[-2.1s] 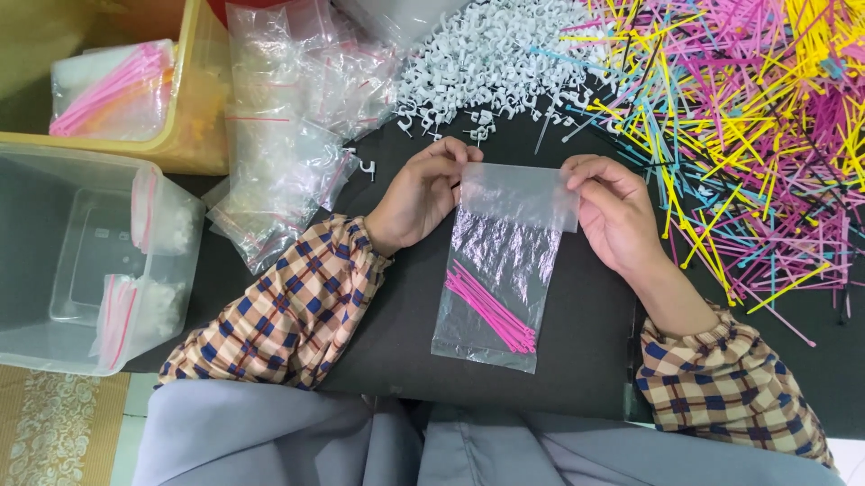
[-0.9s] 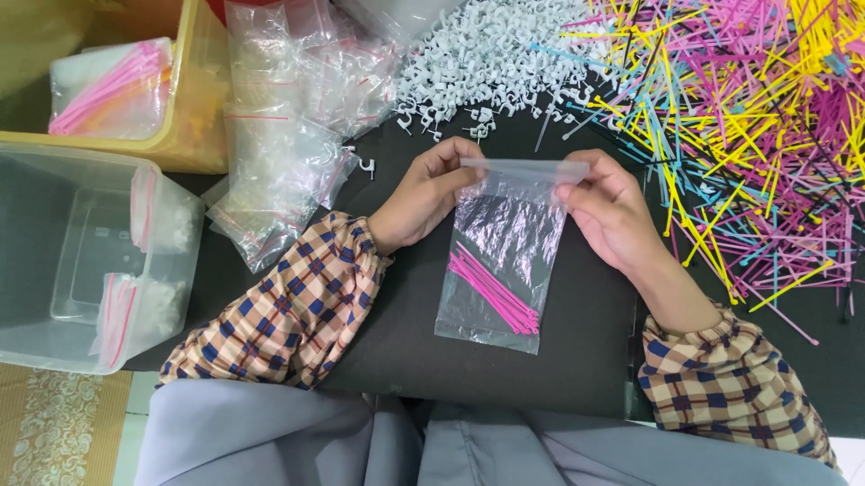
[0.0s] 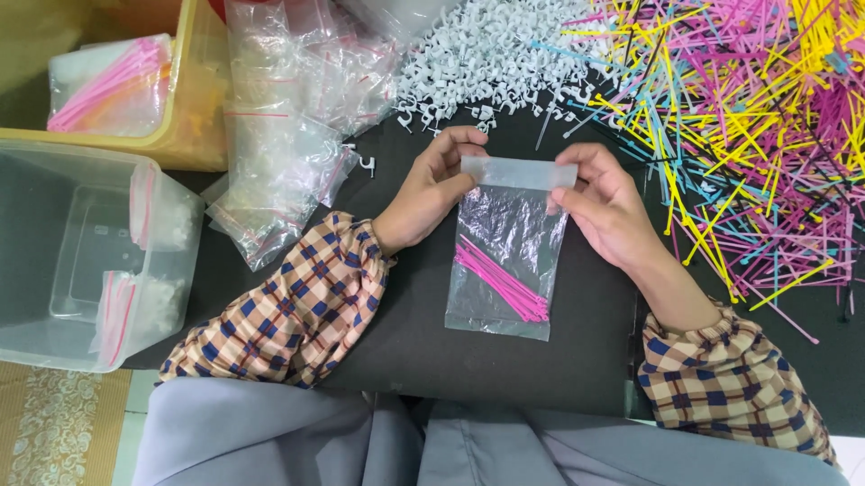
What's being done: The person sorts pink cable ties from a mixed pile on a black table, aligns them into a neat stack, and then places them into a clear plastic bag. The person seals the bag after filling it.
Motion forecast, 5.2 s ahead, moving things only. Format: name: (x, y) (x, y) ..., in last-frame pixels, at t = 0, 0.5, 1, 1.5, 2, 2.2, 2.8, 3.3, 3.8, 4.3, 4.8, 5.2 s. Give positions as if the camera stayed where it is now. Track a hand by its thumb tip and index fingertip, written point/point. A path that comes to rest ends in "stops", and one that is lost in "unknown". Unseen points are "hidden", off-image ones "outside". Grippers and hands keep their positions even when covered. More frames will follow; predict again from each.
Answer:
clear plastic bag of pink cable ties: (508, 250) (508, 245) (508, 243) (509, 245) (507, 240) (510, 235) (515, 234) (512, 238) (507, 236) (514, 225) (506, 227) (510, 219)
left hand: (474, 184)/(489, 135) (492, 173)/(501, 161) (486, 156)/(501, 152) (484, 154)/(496, 141) (472, 169)/(486, 134) (472, 172)/(487, 134) (488, 176)/(500, 146) (486, 167)/(498, 154) (487, 189)/(502, 170) (492, 171)/(501, 150) (487, 174)/(492, 130) (485, 168)/(493, 129)
right hand: (560, 195)/(559, 164) (565, 178)/(554, 165) (568, 174)/(560, 161) (573, 172)/(573, 165) (578, 179)/(559, 181) (564, 184)/(567, 161) (567, 175)/(575, 148) (559, 180)/(553, 167) (581, 182)/(549, 175) (564, 181)/(563, 159) (559, 193)/(544, 192) (554, 192)/(557, 149)

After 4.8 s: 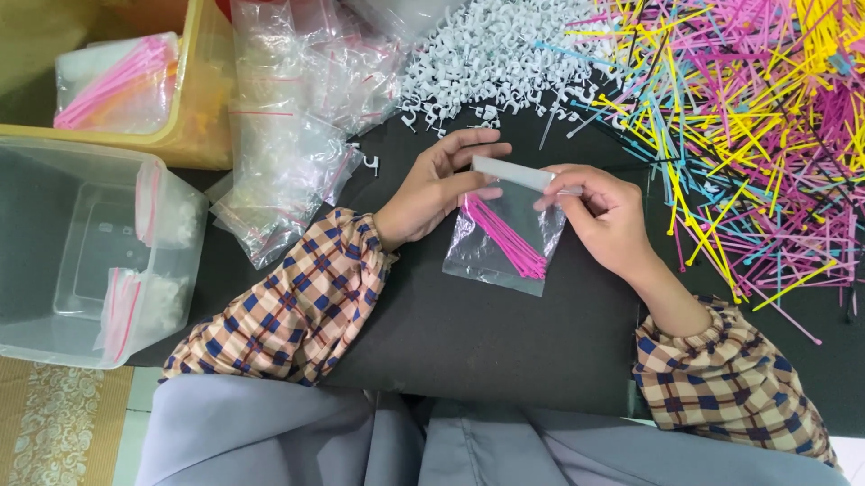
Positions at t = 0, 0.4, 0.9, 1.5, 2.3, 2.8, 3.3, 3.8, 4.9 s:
clear plastic bag of pink cable ties: (510, 227) (514, 219) (521, 215) (515, 220) (512, 217) (520, 207) (526, 211) (522, 212) (519, 217)
left hand: (490, 173)/(496, 131) (489, 168)/(497, 129) (497, 174)/(507, 162) (500, 154)/(497, 184) (492, 166)/(498, 170) (489, 170)/(493, 137) (496, 178)/(501, 136) (492, 171)/(506, 161) (502, 192)/(512, 152)
right hand: (562, 194)/(547, 192) (558, 192)/(561, 149) (567, 179)/(561, 165) (570, 181)/(558, 176) (564, 186)/(558, 177) (564, 192)/(554, 181) (564, 187)/(553, 171) (566, 183)/(555, 164) (562, 197)/(548, 191)

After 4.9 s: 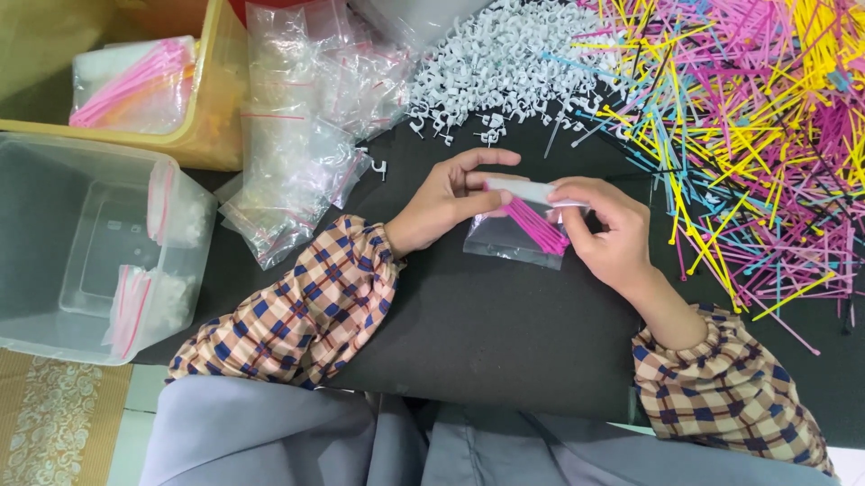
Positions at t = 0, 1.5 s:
left hand: (505, 196)/(515, 156) (502, 221)/(509, 217)
right hand: (565, 201)/(551, 195) (549, 215)/(554, 184)

